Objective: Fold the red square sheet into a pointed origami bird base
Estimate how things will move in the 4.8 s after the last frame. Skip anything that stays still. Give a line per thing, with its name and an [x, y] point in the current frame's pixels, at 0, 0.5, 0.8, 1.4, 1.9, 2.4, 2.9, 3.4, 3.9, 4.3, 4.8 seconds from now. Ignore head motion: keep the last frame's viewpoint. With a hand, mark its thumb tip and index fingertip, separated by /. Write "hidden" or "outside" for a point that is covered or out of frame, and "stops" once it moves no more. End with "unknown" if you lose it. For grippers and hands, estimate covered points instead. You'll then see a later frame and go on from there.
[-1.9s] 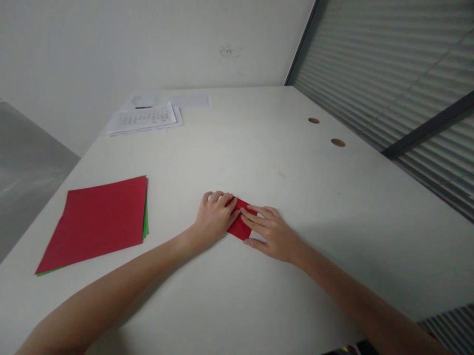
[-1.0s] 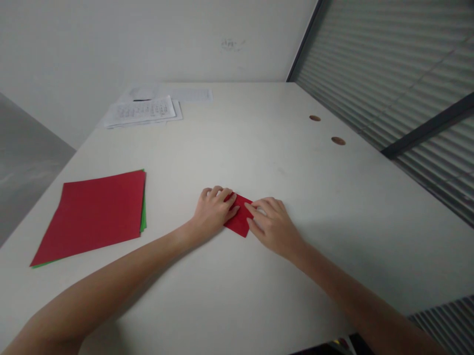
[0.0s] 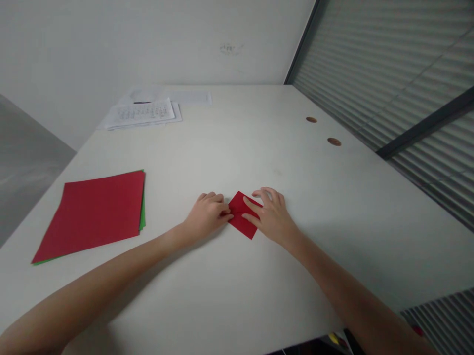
folded red origami paper: [244, 214] [242, 213] [241, 213] [243, 215] [245, 215] [247, 216] [237, 213] [237, 212] [236, 212] stops
left hand: [231, 215]/[225, 218] [231, 222]/[233, 209] [232, 227]/[232, 215] [242, 244]/[234, 221] [241, 244]/[231, 224] [238, 240]/[233, 221] [233, 225]/[239, 213] [234, 232]/[240, 217] [236, 231]/[237, 219] [235, 229]/[235, 223] [234, 239]/[236, 229]
right hand: [244, 213]/[244, 200] [243, 214]/[242, 199] [239, 222]/[231, 207] [242, 231]/[232, 213] [239, 244]/[236, 223] [263, 245]/[256, 232] [245, 228]/[238, 218] [244, 233]/[240, 225] [239, 240]/[238, 224] [239, 228]/[236, 227] [241, 221]/[240, 224]

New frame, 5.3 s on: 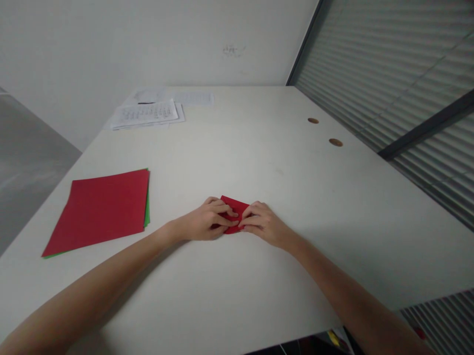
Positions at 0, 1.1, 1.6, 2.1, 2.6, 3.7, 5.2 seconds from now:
left hand: [226, 226]/[238, 229] [232, 230]/[234, 214] [231, 230]/[221, 228] [232, 233]/[225, 226] [230, 232]/[237, 207] [237, 233]/[233, 230] [240, 243]/[241, 224]
right hand: [241, 227]/[237, 228] [233, 217]/[240, 219] [233, 218]/[240, 220] [234, 217]/[241, 217] [233, 214]/[241, 217] [232, 213]/[242, 217] [239, 216]/[248, 217]

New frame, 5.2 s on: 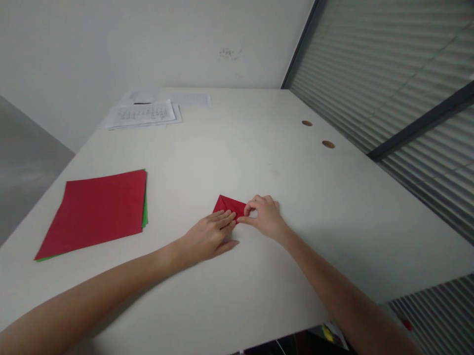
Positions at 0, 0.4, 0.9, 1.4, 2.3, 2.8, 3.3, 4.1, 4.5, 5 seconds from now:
left hand: [238, 242]/[239, 224] [232, 231]/[238, 226] [231, 228]/[231, 230] [230, 230]/[233, 228] [227, 229]/[231, 223] [228, 235]/[231, 224] [229, 236]/[223, 231] [224, 211]/[223, 209] [223, 209]/[227, 203] [223, 209]/[226, 204]
right hand: [236, 216]/[245, 216] [243, 214]/[247, 215] [238, 206]/[254, 222] [232, 207]/[250, 219] [235, 206]/[252, 217] [229, 215]/[244, 227] [242, 202]/[233, 208] [239, 222]/[235, 218] [235, 224]/[230, 217] [244, 215]/[246, 224]

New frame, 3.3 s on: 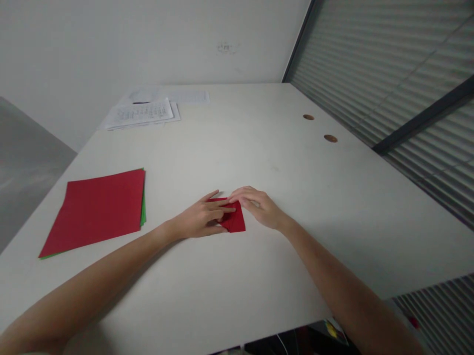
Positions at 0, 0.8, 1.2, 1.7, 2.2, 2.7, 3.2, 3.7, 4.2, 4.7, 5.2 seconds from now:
folded red origami paper: [230, 215] [229, 207] [227, 204] [230, 204] [227, 203] [230, 205] [227, 212] [225, 217] [225, 215] [223, 215] [223, 208]
left hand: [227, 233]/[221, 228] [223, 208]/[222, 206] [221, 206]/[225, 200] [221, 206]/[225, 201] [222, 208]/[224, 201] [220, 206]/[226, 201] [222, 212]/[229, 202] [217, 198]/[220, 194] [225, 210]/[222, 200] [223, 205]/[223, 197] [213, 204]/[224, 190]
right hand: [239, 198]/[230, 205] [237, 219]/[234, 215] [233, 221]/[228, 215] [242, 212]/[244, 221] [225, 227]/[227, 212] [242, 202]/[245, 210] [234, 207]/[228, 205] [232, 212]/[231, 208] [231, 213]/[226, 206] [234, 208]/[230, 205] [237, 208]/[233, 203]

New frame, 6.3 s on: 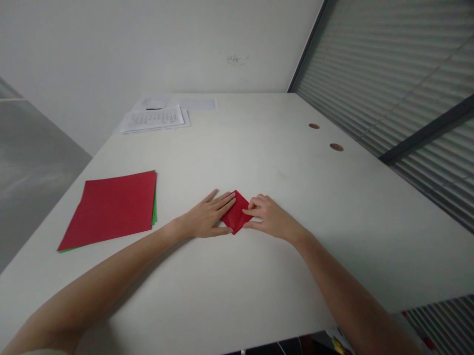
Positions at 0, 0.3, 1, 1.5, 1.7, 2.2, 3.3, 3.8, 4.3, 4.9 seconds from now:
folded red origami paper: [235, 212] [235, 211] [234, 211] [235, 211] [235, 211] [236, 212] [243, 210] [244, 198] [250, 201] [250, 204]
left hand: [233, 232]/[239, 200] [233, 234]/[239, 199] [234, 234]/[242, 206] [234, 233]/[242, 206] [235, 232]/[239, 200] [233, 223]/[237, 197] [234, 215]/[234, 197] [232, 206]/[231, 181] [234, 211]/[236, 191] [234, 214]/[236, 190]
right hand: [242, 226]/[241, 215] [244, 223]/[240, 216] [244, 220]/[240, 219] [242, 220]/[241, 223] [243, 216]/[243, 220] [247, 212]/[244, 215] [251, 206]/[249, 208] [256, 193]/[250, 191] [254, 195]/[252, 190] [252, 199]/[244, 194]

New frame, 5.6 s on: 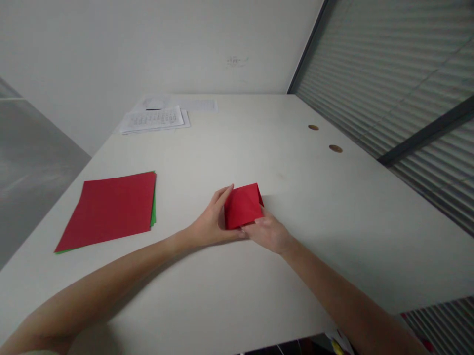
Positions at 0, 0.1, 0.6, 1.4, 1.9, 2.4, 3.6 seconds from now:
folded red origami paper: [243, 206] [239, 205] [232, 211] [232, 220] [231, 221] [232, 221] [225, 209]
left hand: [242, 236]/[235, 185] [240, 226]/[233, 185] [224, 198]/[235, 192] [220, 209]/[228, 202] [219, 208]/[231, 198] [221, 213]/[227, 198] [220, 199]/[221, 182]
right hand: [250, 219]/[235, 199] [248, 224]/[235, 198] [250, 208]/[253, 186] [244, 213]/[245, 212] [243, 212]/[245, 212] [243, 213]/[247, 214] [233, 218]/[229, 213]

